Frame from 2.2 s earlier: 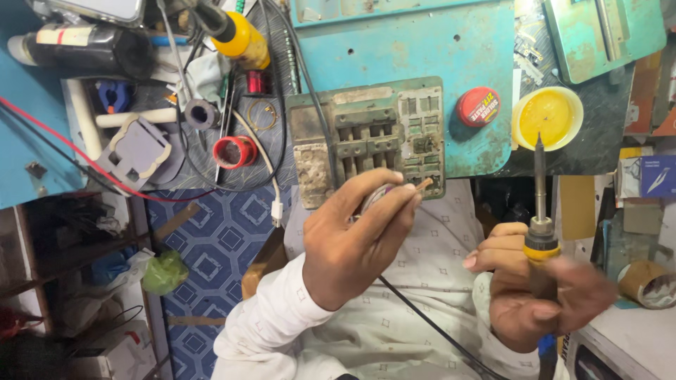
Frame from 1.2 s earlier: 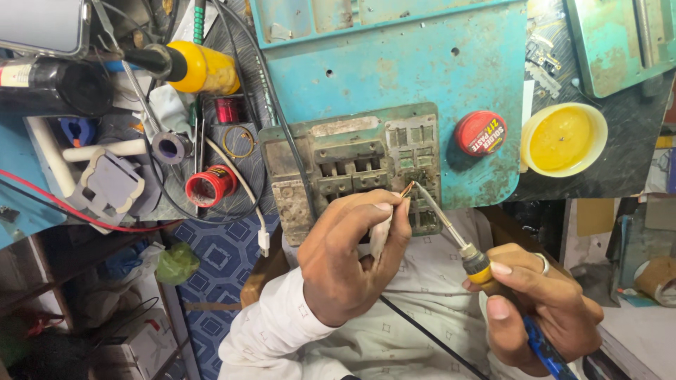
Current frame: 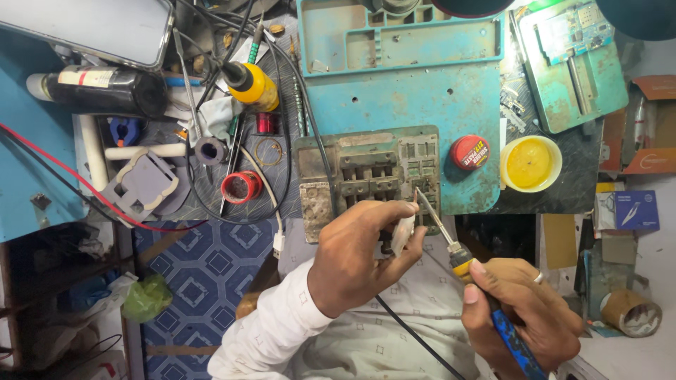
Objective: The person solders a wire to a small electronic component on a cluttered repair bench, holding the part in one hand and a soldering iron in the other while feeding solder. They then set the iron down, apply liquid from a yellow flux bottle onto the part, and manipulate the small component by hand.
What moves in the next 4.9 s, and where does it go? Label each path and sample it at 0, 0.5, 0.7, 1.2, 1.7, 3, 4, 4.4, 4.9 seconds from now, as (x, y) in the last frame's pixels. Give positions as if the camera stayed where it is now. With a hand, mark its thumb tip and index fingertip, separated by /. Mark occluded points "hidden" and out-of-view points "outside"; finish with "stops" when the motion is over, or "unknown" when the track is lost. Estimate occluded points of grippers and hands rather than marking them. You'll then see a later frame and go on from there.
blue and yellow soldering iron: (465, 268) (464, 270) (463, 276) (460, 272) (462, 272) (442, 193) (471, 180) (469, 150) (470, 148)
white and purple spool of copper solder wick: (402, 232) (397, 235) (397, 237) (396, 235) (397, 236) (366, 235) (370, 238) (378, 238) (377, 236)
left hand: (421, 231)/(406, 205) (419, 235)/(400, 208) (418, 237)/(395, 211) (415, 231)/(388, 210) (416, 231)/(398, 206) (394, 233)/(346, 212) (403, 237)/(356, 212) (407, 229)/(380, 205) (406, 229)/(379, 205)
right hand: (473, 281)/(483, 263) (475, 282)/(483, 264) (472, 284)/(483, 268) (469, 284)/(479, 269) (472, 288)/(482, 268) (421, 251)/(485, 184) (436, 197)/(463, 197) (435, 194)/(470, 168) (427, 190)/(467, 164)

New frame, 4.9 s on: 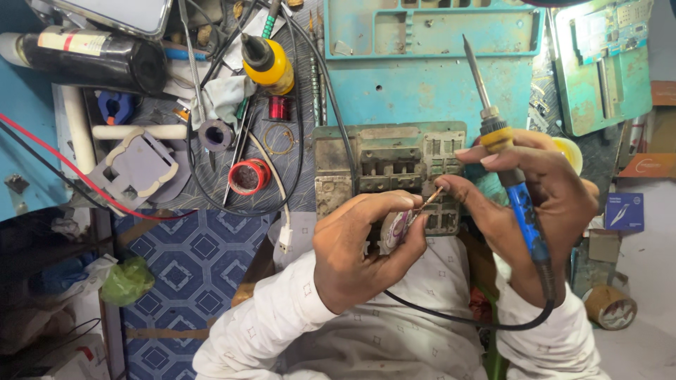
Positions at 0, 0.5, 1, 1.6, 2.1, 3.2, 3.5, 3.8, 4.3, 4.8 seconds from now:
blue and yellow soldering iron: (496, 137) (525, 218) (493, 276) (488, 274) (488, 280) (479, 276) (476, 275) (474, 274) (476, 269) (473, 279)
white and purple spool of copper solder wick: (396, 227) (412, 228) (413, 228) (413, 231) (412, 231) (413, 240) (413, 237) stops
left hand: (425, 219)/(403, 194) (433, 213)/(426, 198) (430, 211)/(424, 197) (431, 214)/(428, 200) (430, 211)/(427, 202) (431, 226)/(431, 215) (433, 223)/(429, 211) (433, 227)/(426, 207) stops
right hand: (446, 180)/(492, 155) (529, 253)/(558, 212) (493, 286)/(516, 268) (487, 281)/(510, 265) (486, 286)/(509, 272) (478, 281)/(503, 268) (473, 280)/(497, 266) (472, 281)/(495, 269) (469, 276)/(495, 261) (466, 287)/(489, 270)

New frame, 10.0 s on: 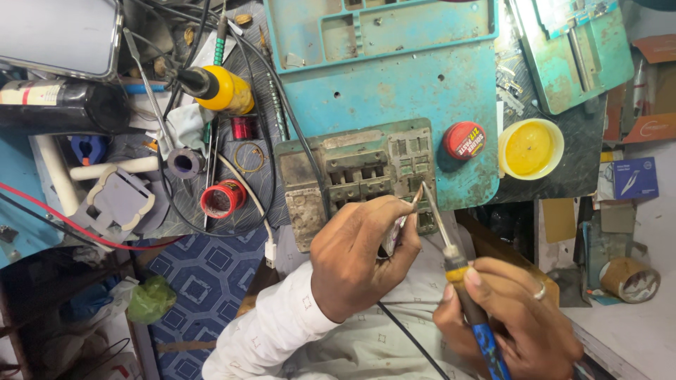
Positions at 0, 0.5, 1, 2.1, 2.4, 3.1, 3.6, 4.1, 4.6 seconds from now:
blue and yellow soldering iron: (457, 274) (455, 274) (458, 273) (458, 280) (491, 285) (489, 180) (491, 185) (511, 196) (487, 273)
white and purple spool of copper solder wick: (392, 236) (391, 234) (392, 235) (390, 236) (382, 243) (358, 239) (365, 241) (377, 244) (389, 237)
left hand: (411, 216)/(404, 205) (410, 214)/(401, 203) (410, 215)/(402, 202) (409, 214)/(401, 204) (409, 222)/(397, 210) (386, 222)/(367, 208) (394, 226)/(378, 211) (404, 224)/(398, 212) (411, 219)/(407, 208)
right hand: (452, 283)/(472, 268) (452, 282)/(473, 267) (449, 282)/(472, 271) (452, 291)/(472, 277) (480, 301)/(517, 280) (443, 191)/(473, 190) (441, 195)/(484, 192) (471, 210)/(507, 205) (496, 284)/(516, 264)

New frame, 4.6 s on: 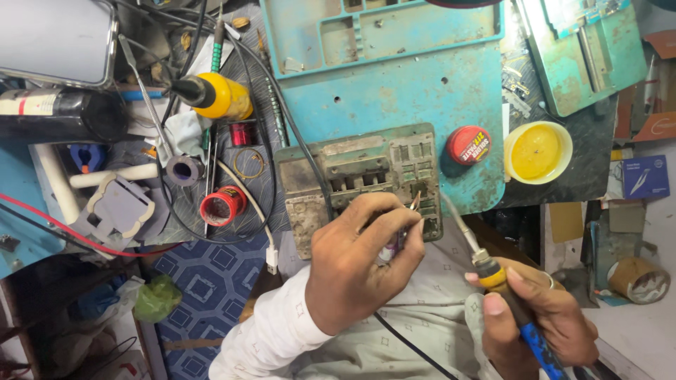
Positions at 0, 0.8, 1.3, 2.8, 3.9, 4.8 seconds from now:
blue and yellow soldering iron: (493, 279) (467, 284) stops
left hand: (415, 226)/(410, 215) (415, 233)/(411, 219) stops
right hand: (503, 291)/(524, 270) (466, 300)/(488, 282) (460, 299)/(488, 281) (461, 296)/(485, 282) (461, 299)/(488, 286) (457, 301)/(487, 285)

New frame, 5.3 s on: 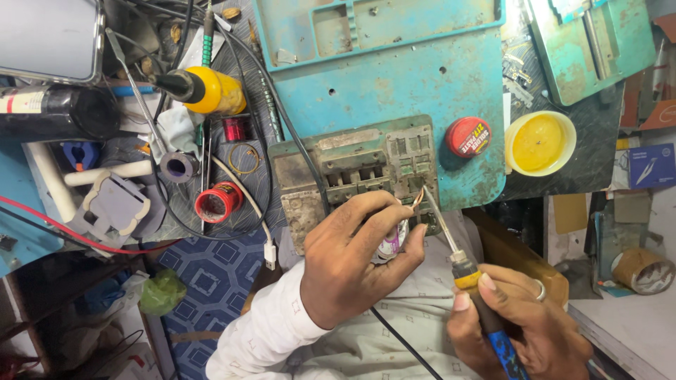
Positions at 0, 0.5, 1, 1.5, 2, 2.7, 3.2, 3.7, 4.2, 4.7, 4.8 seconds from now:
blue and yellow soldering iron: (468, 280) (467, 283) (464, 284) (456, 278) (549, 265) (517, 265) (539, 274) (515, 273) (549, 262) (590, 260) (564, 237)
white and purple spool of copper solder wick: (390, 241) (389, 241) (388, 242) (384, 235) (368, 255) (362, 294) (367, 300) (376, 289) hidden hidden hidden
left hand: (418, 229)/(408, 207) (418, 228)/(407, 207) (417, 229)/(404, 211) (408, 226)/(396, 206) (402, 246)/(399, 233) (400, 306)/(391, 292) (412, 328)/(418, 306) (418, 312)/(434, 304) (417, 308)/(424, 289) (422, 308)/(424, 294) (421, 281)/(418, 270)
right hand: (459, 294)/(487, 278) (460, 293)/(485, 281) (457, 292)/(485, 281) (455, 294)/(478, 282) (529, 316)/(558, 283) (473, 299)/(513, 300) (480, 289)/(532, 303) (474, 332)/(512, 307) (474, 310)/(547, 294) (492, 260)/(539, 264) (478, 241)/(540, 253)

